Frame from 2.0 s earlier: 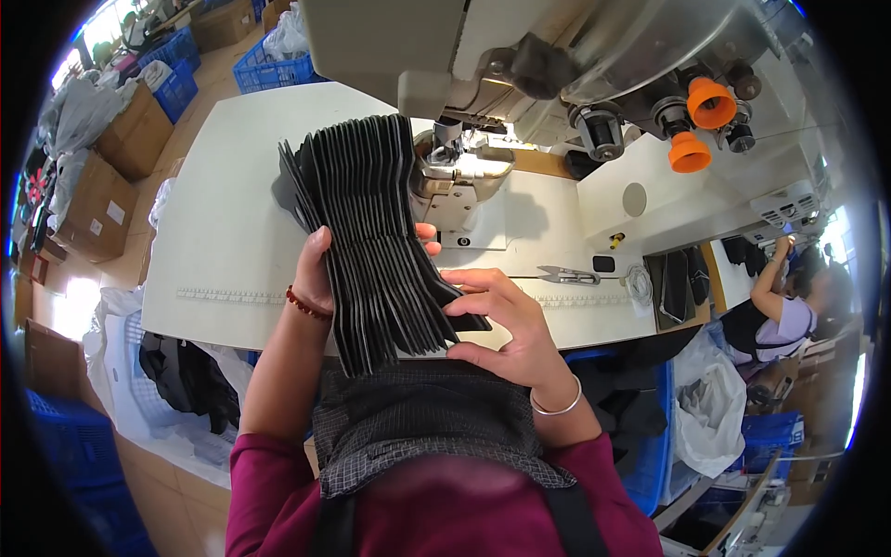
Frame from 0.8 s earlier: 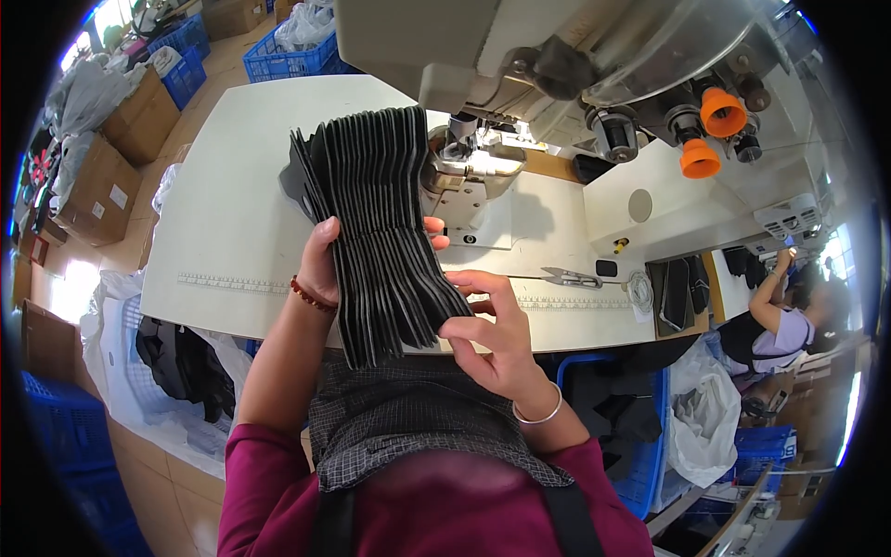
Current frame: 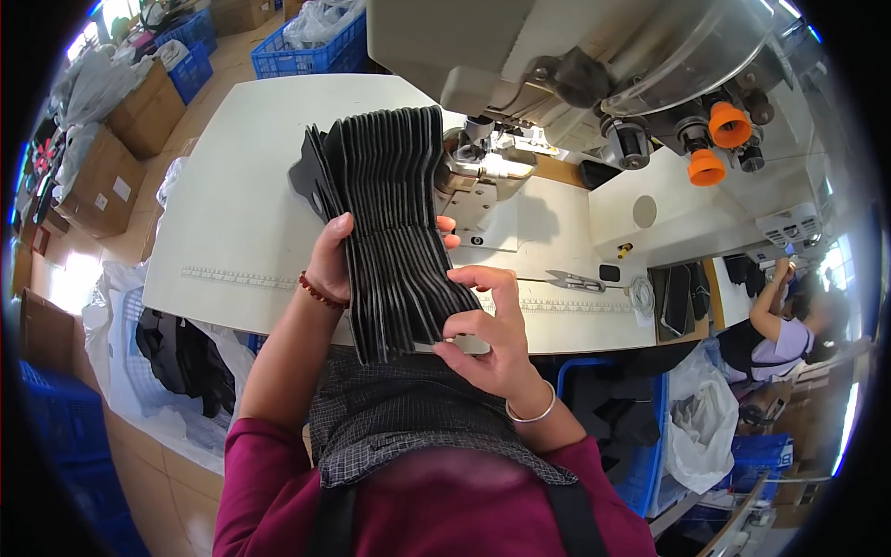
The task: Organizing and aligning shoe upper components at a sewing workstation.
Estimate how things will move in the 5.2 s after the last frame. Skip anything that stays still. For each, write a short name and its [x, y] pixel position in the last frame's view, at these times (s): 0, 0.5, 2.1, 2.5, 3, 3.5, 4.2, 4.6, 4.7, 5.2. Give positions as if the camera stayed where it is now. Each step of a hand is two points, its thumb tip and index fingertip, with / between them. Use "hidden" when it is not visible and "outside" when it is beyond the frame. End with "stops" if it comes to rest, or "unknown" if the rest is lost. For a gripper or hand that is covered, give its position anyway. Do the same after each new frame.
stack of black shoe upper pieces: [393, 231] [397, 232] [406, 227] [409, 228] [404, 216] [279, 229] [453, 348] [484, 333] [486, 337] [437, 333]
right hand: [438, 343]/[448, 333] [435, 348]/[436, 334] [402, 361]/[409, 350] [409, 361]/[405, 350] [382, 359]/[409, 322] [456, 388]/[462, 334] [564, 307]/[585, 279] [594, 377]/[548, 337] [571, 402]/[532, 351] [515, 377]/[478, 358]

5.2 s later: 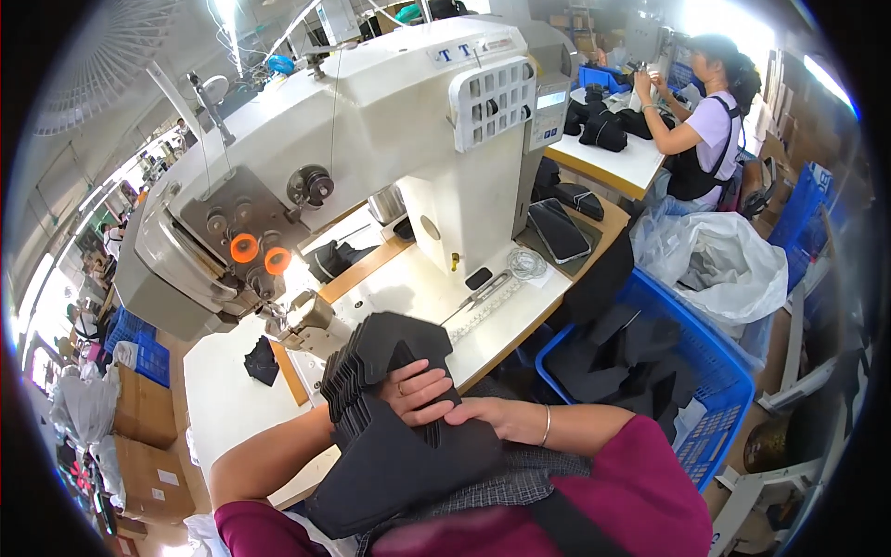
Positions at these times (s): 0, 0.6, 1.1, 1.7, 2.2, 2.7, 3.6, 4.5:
stack of black shoe upper pieces: [397, 425] [425, 323] [387, 325] [395, 322] [384, 325] [373, 343] [390, 333] [390, 333]
left hand: [425, 413]/[452, 401] [344, 370]/[373, 367] [342, 394]/[351, 372] [382, 416]/[347, 357] [368, 418]/[333, 371] [384, 426]/[330, 387] [354, 555]/[347, 555] [358, 551]/[353, 549]
right hand: [450, 415]/[421, 422] [446, 343]/[426, 325] [393, 317]/[393, 326] [406, 298]/[402, 310] [423, 315]/[416, 300] [427, 338]/[420, 314] [517, 271]/[507, 250] [502, 299]/[483, 276]

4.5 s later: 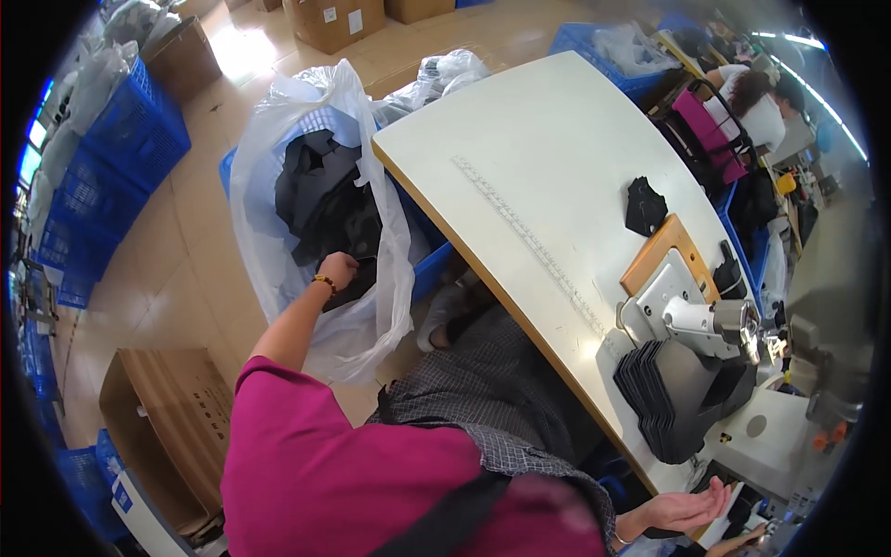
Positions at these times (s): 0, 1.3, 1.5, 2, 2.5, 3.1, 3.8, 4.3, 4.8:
stack of black shoe upper pieces: [682, 394] [682, 394] [682, 394] [682, 394] [682, 394] [682, 394] [682, 394] [682, 394] [697, 384]
single black shoe upper piece: [354, 276] [313, 202] [487, 291] [682, 410] [723, 413] [710, 407] hidden hidden hidden
left hand: [365, 274]/[365, 266] [287, 218]/[313, 195] [499, 405]/[523, 340] [621, 388]/[637, 381] [666, 399]/[670, 399] [637, 439]/[656, 428] [660, 429]/[707, 424] [640, 417]/[720, 412] [650, 436]/[717, 397]
right hand: [705, 508]/[722, 492] [484, 448]/[489, 393] [531, 427]/[548, 377] [704, 465]/[706, 449] [760, 394]/[768, 387] [741, 386]/[765, 379] [611, 463]/[621, 458] [646, 474]/[663, 460] [677, 437]/[676, 440]

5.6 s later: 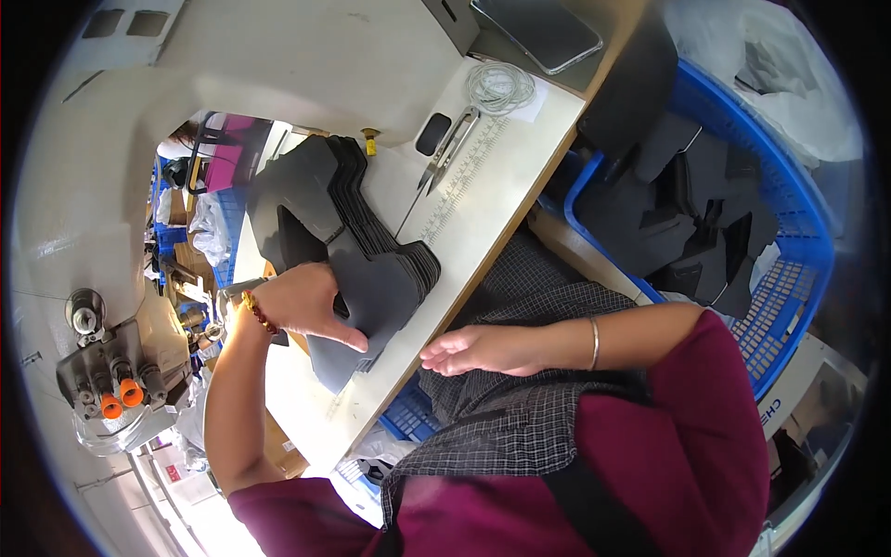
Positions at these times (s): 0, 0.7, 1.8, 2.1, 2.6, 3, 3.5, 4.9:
stack of black shoe upper pieces: [345, 251] [350, 258] [363, 301] [356, 302] [360, 299] [356, 299] [366, 297] [373, 288]
left hand: [369, 349]/[347, 308] [356, 344]/[348, 317] [351, 309]/[396, 227] [328, 295]/[365, 214] [312, 273]/[336, 204] [311, 281]/[336, 210] [311, 281]/[352, 200] [301, 307]/[379, 205]
right hand: [439, 367]/[423, 353] [422, 367]/[412, 332] [372, 340]/[354, 256] [350, 338]/[321, 255] [351, 343]/[337, 320] [349, 345]/[332, 319] [349, 338]/[334, 324] [351, 342]/[332, 341]

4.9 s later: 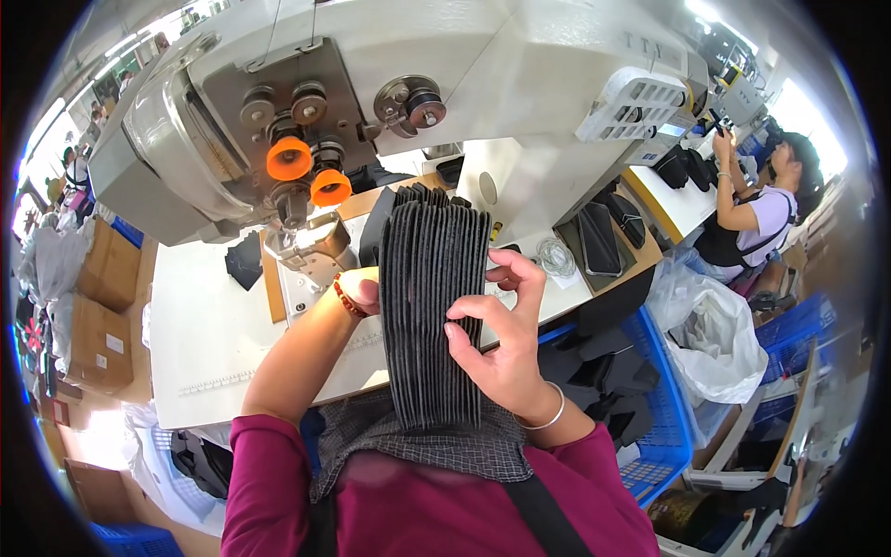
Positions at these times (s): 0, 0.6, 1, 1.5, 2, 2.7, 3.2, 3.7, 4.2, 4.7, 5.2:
stack of black shoe upper pieces: [432, 309] [436, 311] [438, 311] [448, 309] [450, 309] [452, 311] [449, 308] [414, 302] [406, 279] [411, 276] [417, 277]
left hand: [386, 279]/[458, 264] [378, 279]/[459, 269] [384, 282]/[453, 265] [391, 287]/[456, 268] [387, 284]/[452, 276] [388, 283]/[460, 267] [394, 284]/[455, 269] [405, 396]/[427, 357] [409, 353]/[398, 324] [408, 336]/[388, 300] [400, 313]/[398, 271]
right hand: [450, 329]/[456, 319] [447, 330]/[452, 320] [444, 331]/[453, 318] [446, 330]/[471, 296] [439, 325]/[472, 286] [431, 325]/[470, 279] [419, 331]/[467, 283] [509, 306]/[469, 297] [437, 280]/[443, 251] [451, 298]/[459, 271] [441, 308]/[445, 282]

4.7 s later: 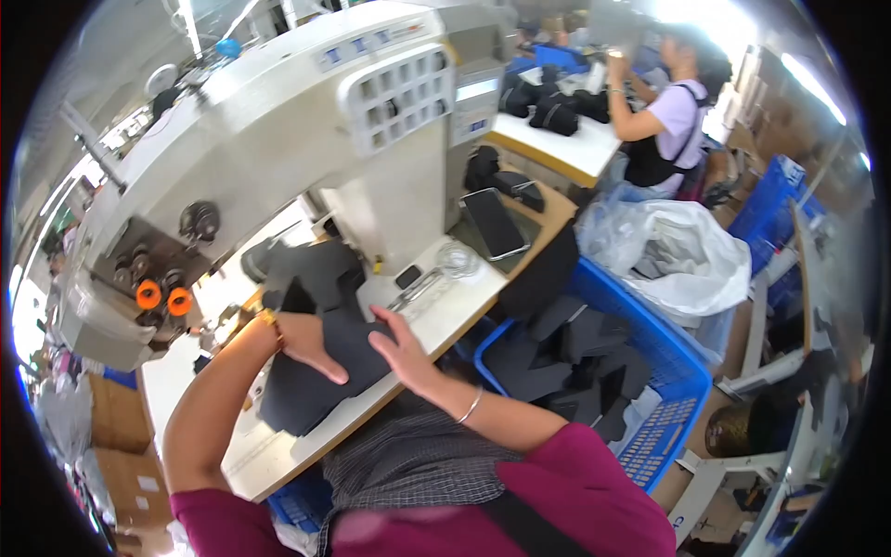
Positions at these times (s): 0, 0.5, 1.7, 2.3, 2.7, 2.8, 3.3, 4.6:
left hand: [340, 386]/[321, 362] [329, 369]/[319, 334] [238, 451]/[241, 444] [293, 438]/[245, 415] [313, 420]/[272, 398] [319, 423]/[275, 399] [338, 423]/[288, 392] [343, 440]/[283, 402]
right hand: [367, 339]/[368, 312] [358, 351]/[350, 328] [358, 357]/[351, 336] [365, 366]/[365, 321] [372, 346]/[371, 306] [379, 338]/[372, 306] [395, 332]/[384, 314] [401, 332]/[385, 309]

